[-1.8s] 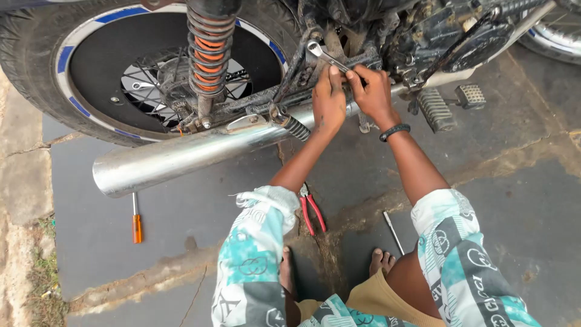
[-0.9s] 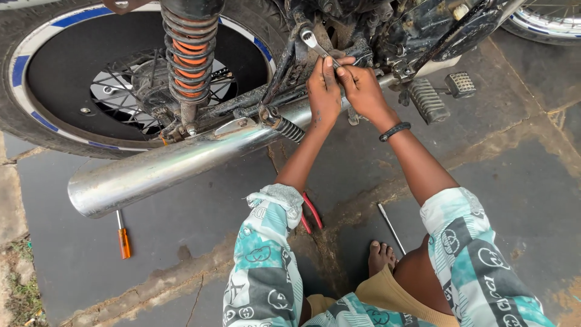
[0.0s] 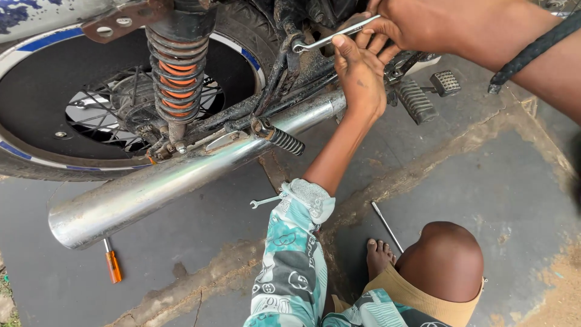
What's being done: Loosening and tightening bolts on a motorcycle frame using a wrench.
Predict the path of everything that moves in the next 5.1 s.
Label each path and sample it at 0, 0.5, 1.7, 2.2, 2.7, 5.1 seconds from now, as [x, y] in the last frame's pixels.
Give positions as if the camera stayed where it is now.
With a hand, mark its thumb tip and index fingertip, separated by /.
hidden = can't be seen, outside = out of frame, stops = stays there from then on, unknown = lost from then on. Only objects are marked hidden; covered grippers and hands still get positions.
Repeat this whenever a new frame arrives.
silver double-ended ring wrench: [345, 32] [331, 28] [360, 50] [370, 35] [355, 56] hidden
left hand: [338, 41]/[367, 19] [326, 41]/[353, 20] [352, 39]/[376, 40] [367, 38]/[379, 41] [359, 58]/[369, 61] [367, 41]/[389, 30]
right hand: [381, 30]/[399, 20] [355, 29]/[390, 37] [378, 51]/[394, 51] [383, 46]/[395, 60] [364, 67]/[371, 81] [371, 60]/[377, 61]

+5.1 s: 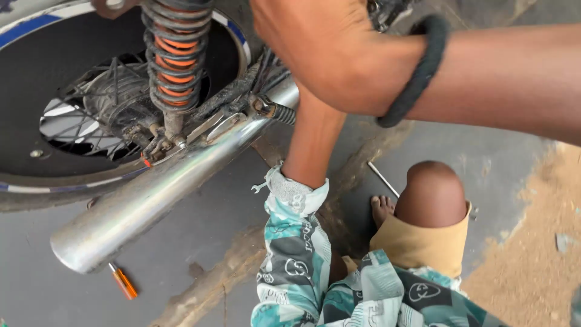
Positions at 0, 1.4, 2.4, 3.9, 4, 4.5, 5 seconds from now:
silver double-ended ring wrench: hidden hidden [342, 3] [319, 29] [317, 28] [326, 10] outside
left hand: [337, 9]/outside [314, 39]/[296, 36] [321, 24]/[304, 32] [301, 20]/[269, 22] [304, 19]/[269, 16] [304, 16]/[266, 16] unknown

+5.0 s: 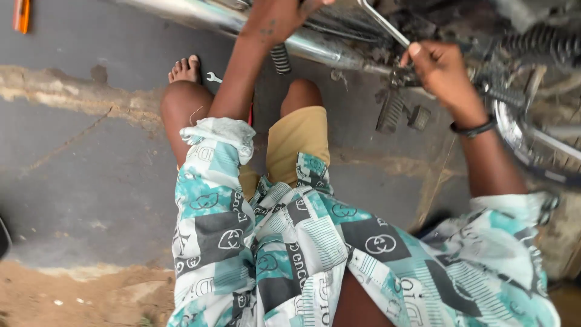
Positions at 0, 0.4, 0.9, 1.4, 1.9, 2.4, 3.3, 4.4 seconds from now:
silver double-ended ring wrench: [392, 30] [402, 33] [399, 35] outside outside [423, 2] [387, 55] [377, 46]
right hand: [411, 52]/[405, 71] [472, 39]/[453, 35] [501, 65]/[483, 48] [559, 21]/[504, 22] outside outside [453, 86]/[437, 86] [388, 59]/[384, 60]

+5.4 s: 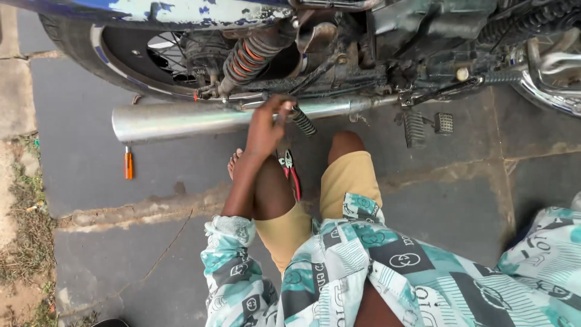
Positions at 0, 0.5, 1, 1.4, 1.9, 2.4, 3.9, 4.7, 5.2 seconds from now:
silver double-ended ring wrench: [376, 99] [391, 103] [351, 109] [356, 98] [354, 94] [354, 93] [346, 105] [359, 98] [348, 98]
left hand: [294, 110]/[297, 104] [335, 140]/[331, 128] [333, 90]/[338, 92] [336, 85]/[341, 89] [334, 83]/[341, 89] [335, 85]/[340, 90] [328, 95]/[330, 97] [336, 90]/[336, 96] [343, 96]/[347, 102]

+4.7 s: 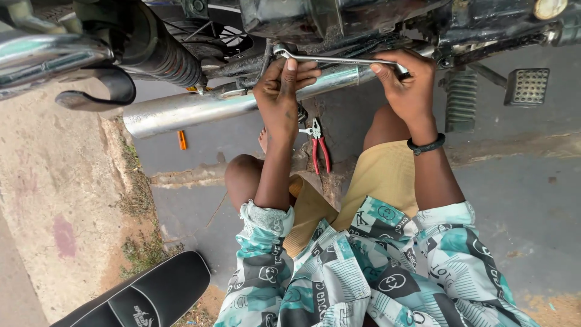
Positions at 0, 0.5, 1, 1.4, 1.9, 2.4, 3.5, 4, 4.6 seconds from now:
silver double-ended ring wrench: [340, 61] [331, 61] [339, 57] [324, 59] [274, 60] [261, 61] [208, 71] [226, 83] [208, 83]
left hand: [289, 62]/[304, 64] [313, 63]/[336, 65] [333, 54]/[363, 61] [295, 54]/[357, 56] [234, 84]/[271, 74] [41, 69]/[14, 51] outside outside [10, 128]/[0, 107]
right hand: [370, 64]/[376, 58] [362, 62]/[364, 71] [360, 59]/[372, 74] [345, 55]/[359, 57] [312, 35]/[326, 16] [328, 39]/[308, 58] [196, 79]/[199, 49] [209, 78]/[218, 64] [195, 84]/[193, 71]

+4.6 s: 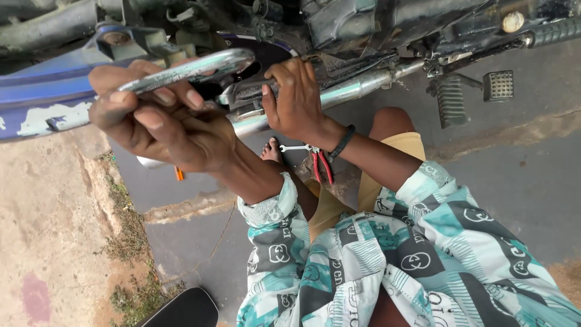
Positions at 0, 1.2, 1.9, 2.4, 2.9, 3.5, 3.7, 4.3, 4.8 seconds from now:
silver double-ended ring wrench: [280, 84] [352, 79] [347, 74] [349, 69] [359, 64] [362, 64] [366, 65] [362, 46] [305, 59]
left hand: [143, 122]/[134, 98] [336, 74]/[330, 83] [331, 65]/[325, 86] [337, 60]/[334, 82] [342, 58]/[344, 74] [331, 62]/[344, 80] [325, 63]/[344, 84] [319, 49]/[346, 63] [304, 56]/[319, 66]
right hand: [263, 87]/[269, 72] [394, 74]/[385, 90] [382, 72]/[382, 73] [387, 56]/[389, 57] [419, 56]/[403, 55] [433, 48]/[419, 68] [447, 44]/[426, 66] [407, 12]/[387, 37] [279, 51]/[289, 60]

